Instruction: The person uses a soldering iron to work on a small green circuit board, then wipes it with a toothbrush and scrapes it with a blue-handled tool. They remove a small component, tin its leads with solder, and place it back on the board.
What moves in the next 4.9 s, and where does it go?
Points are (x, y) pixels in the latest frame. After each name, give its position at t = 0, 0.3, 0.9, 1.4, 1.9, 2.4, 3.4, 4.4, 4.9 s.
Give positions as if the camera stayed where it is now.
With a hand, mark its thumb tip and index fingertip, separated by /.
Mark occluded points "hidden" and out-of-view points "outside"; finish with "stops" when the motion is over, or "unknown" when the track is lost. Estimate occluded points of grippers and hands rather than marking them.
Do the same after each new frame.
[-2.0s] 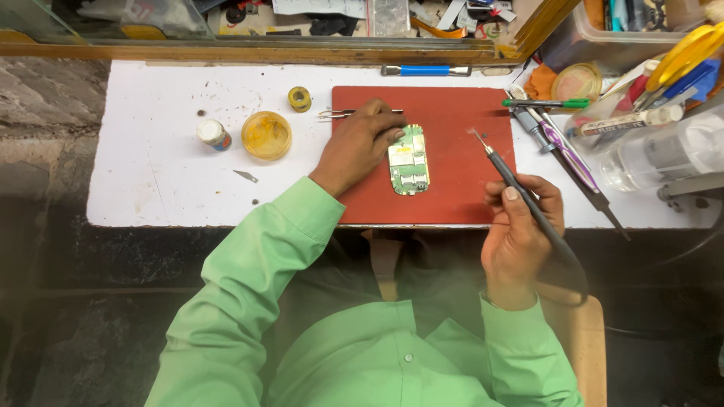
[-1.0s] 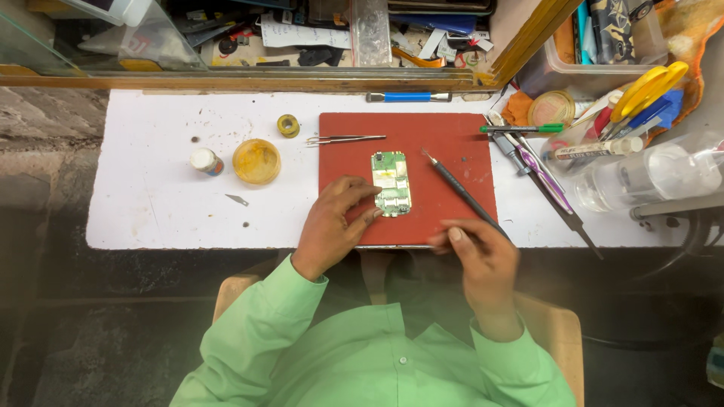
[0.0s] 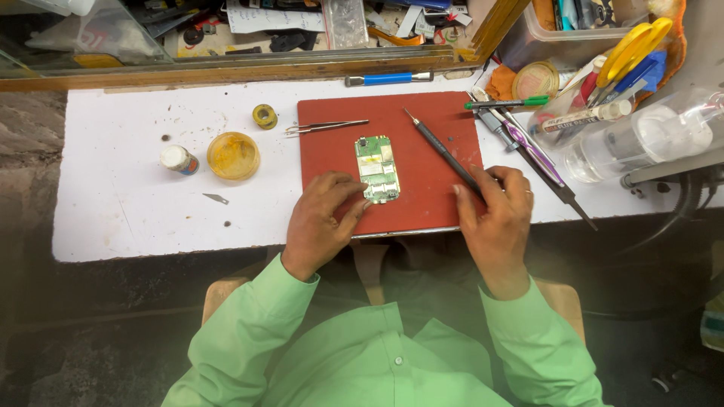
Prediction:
small green circuit board: (378, 170) (360, 195) (343, 228) (355, 213) (368, 188) (391, 158) (358, 136) (334, 131) (329, 133)
purple and white toothbrush: (529, 145) (500, 157) (491, 172) (513, 150) hidden hidden (426, 282) (366, 158) (377, 164)
green-capped pen: (507, 103) (507, 103) (511, 126) (482, 83) stops
left hand: (365, 204)/(363, 188) (347, 231)/(344, 215) (329, 265)/(327, 249) (340, 250)/(339, 233) (354, 226)/(352, 207) (377, 194)/(375, 176) (351, 176)/(348, 161) (346, 183)/(335, 156) (341, 186)/(329, 159)
right hand: (458, 189)/(473, 169) (490, 161)/(497, 146) (493, 182)/(496, 168) (496, 157)/(495, 127) (713, 137)/outside outside (435, 258)/(419, 246) (403, 176)/(375, 149) (402, 180)/(373, 151)

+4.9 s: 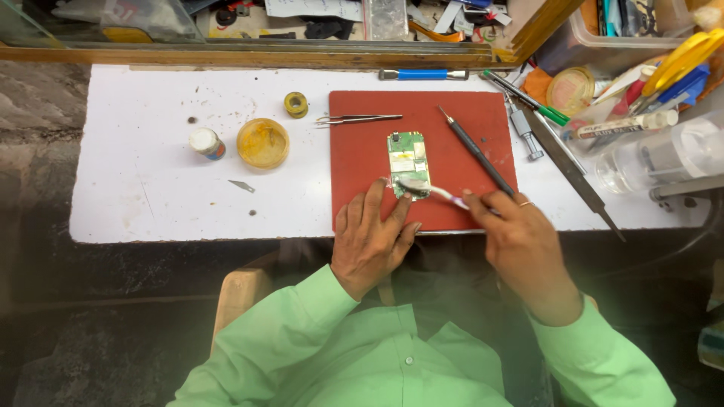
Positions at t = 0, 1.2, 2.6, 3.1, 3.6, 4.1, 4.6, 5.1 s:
small green circuit board: (408, 165) (414, 152) (425, 148) (427, 148) (432, 147) (435, 146) (436, 145) (441, 146)
purple and white toothbrush: (459, 202) (444, 190) (476, 170) (453, 169) (463, 167) (453, 201) (558, 151) (588, 111)
left hand: (415, 223)/(405, 193) (420, 209)/(411, 179) (432, 205)/(422, 176) (434, 203)/(425, 174) (438, 201)/(429, 174) (440, 203)/(431, 177) (442, 202)/(434, 172) (444, 202)/(436, 172)
right hand: (486, 223)/(458, 189) (479, 210)/(452, 176) (517, 189)/(483, 160) (498, 192)/(464, 161) (502, 187)/(470, 155) (473, 227)/(458, 188) (557, 167)/(558, 146) (587, 135)/(594, 131)

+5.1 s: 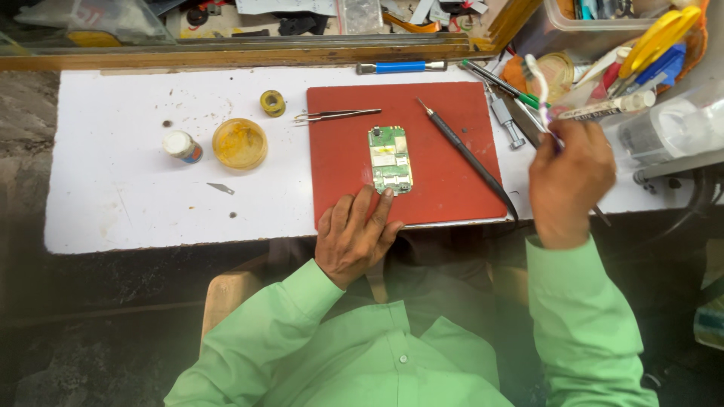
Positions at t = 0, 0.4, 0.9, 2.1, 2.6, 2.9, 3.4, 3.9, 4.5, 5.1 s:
small green circuit board: (390, 161) (394, 159) (399, 152) (399, 146) (399, 142) (400, 140) (401, 140) (402, 138) (398, 134) (396, 133)
purple and white toothbrush: (545, 115) (529, 113) (529, 100) stops
blue-handled metal scraper: (400, 67) (400, 67) (400, 67) (415, 49) (455, 180) (452, 185) (447, 171) (453, 178) (421, 189) (419, 195)
left hand: (398, 219)/(387, 188) (402, 217)/(389, 186) (404, 214)/(391, 180) (405, 207)/(392, 173) (406, 203)/(391, 168) (407, 202)/(391, 167) (407, 201)/(392, 166) (407, 199)/(393, 164) (402, 193)/(391, 165) (398, 194)/(388, 166)
right hand: (546, 141)/(552, 136) (533, 121)/(532, 117) (475, 137)/(478, 124) (432, 55)/(417, 31) (458, 179)/(450, 162) (458, 176)/(447, 166) (444, 174)/(450, 161) (435, 179)/(441, 167) (409, 172)/(406, 152) (404, 175)/(402, 161)

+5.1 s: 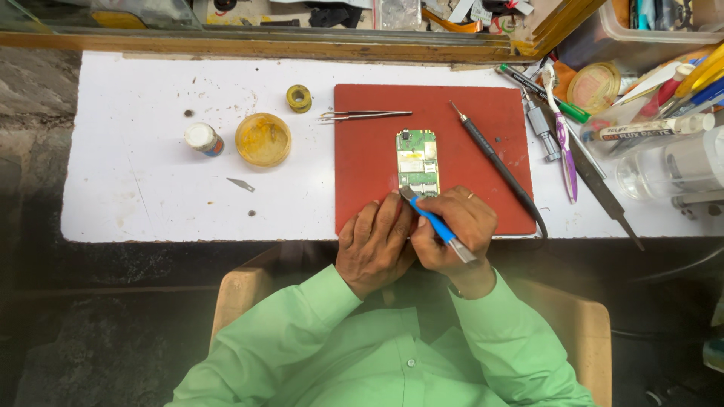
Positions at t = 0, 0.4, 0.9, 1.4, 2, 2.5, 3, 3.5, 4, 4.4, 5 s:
blue-handled metal scraper: (433, 220) (432, 212) (434, 215) (431, 217) (441, 215) (436, 212) (437, 219) (457, 205) (455, 205) (451, 208) (453, 214)
right hand: (423, 212)/(423, 198) (425, 211)/(425, 197) (429, 213)/(427, 198) (427, 215)/(425, 200) (428, 209)/(427, 197) (429, 209)/(429, 197) (432, 215)/(431, 203) (443, 194)/(440, 189) (444, 192)/(441, 185) (441, 195)/(439, 190) (442, 205)/(442, 195)

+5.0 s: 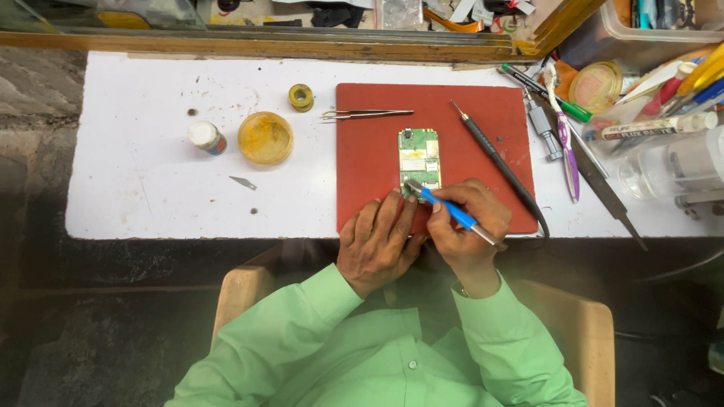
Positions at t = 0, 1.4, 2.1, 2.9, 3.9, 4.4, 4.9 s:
small green circuit board: (420, 163) (419, 163) (420, 162) (421, 170) (427, 181) (418, 159) (419, 157)
blue-handled metal scraper: (449, 209) (439, 209) (442, 213) (479, 201) (490, 205) (453, 222) (442, 228)
left hand: (421, 226)/(409, 195) (418, 226)/(411, 195) (417, 226)/(410, 195) (408, 175)/(388, 134) (418, 154)/(410, 144) (413, 150)/(410, 116) (415, 151)/(415, 114)
right hand: (438, 200)/(438, 190) (429, 204)/(429, 193) (429, 203)/(429, 193) (482, 190)/(472, 185) (479, 201)/(483, 192) (439, 213)/(448, 201) (429, 213)/(436, 206)

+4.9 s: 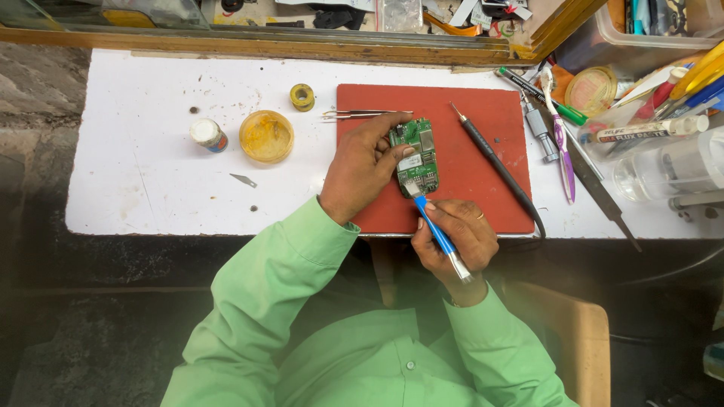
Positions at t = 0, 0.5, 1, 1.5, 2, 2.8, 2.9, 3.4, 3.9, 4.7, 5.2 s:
blue-handled metal scraper: (436, 227) (430, 227) (431, 230) (434, 228) (455, 206) (456, 198) (461, 201) (453, 203) (451, 211) (437, 221) (502, 217)
right hand: (423, 212)/(429, 205) (421, 214)/(425, 205) (421, 217)/(424, 206) (422, 215)/(427, 204) (445, 200)/(445, 195) (446, 193)/(445, 184) (448, 194)/(448, 185) (442, 199)/(444, 188) (438, 202)/(443, 191) (426, 213)/(427, 200) (499, 214)/(497, 198)

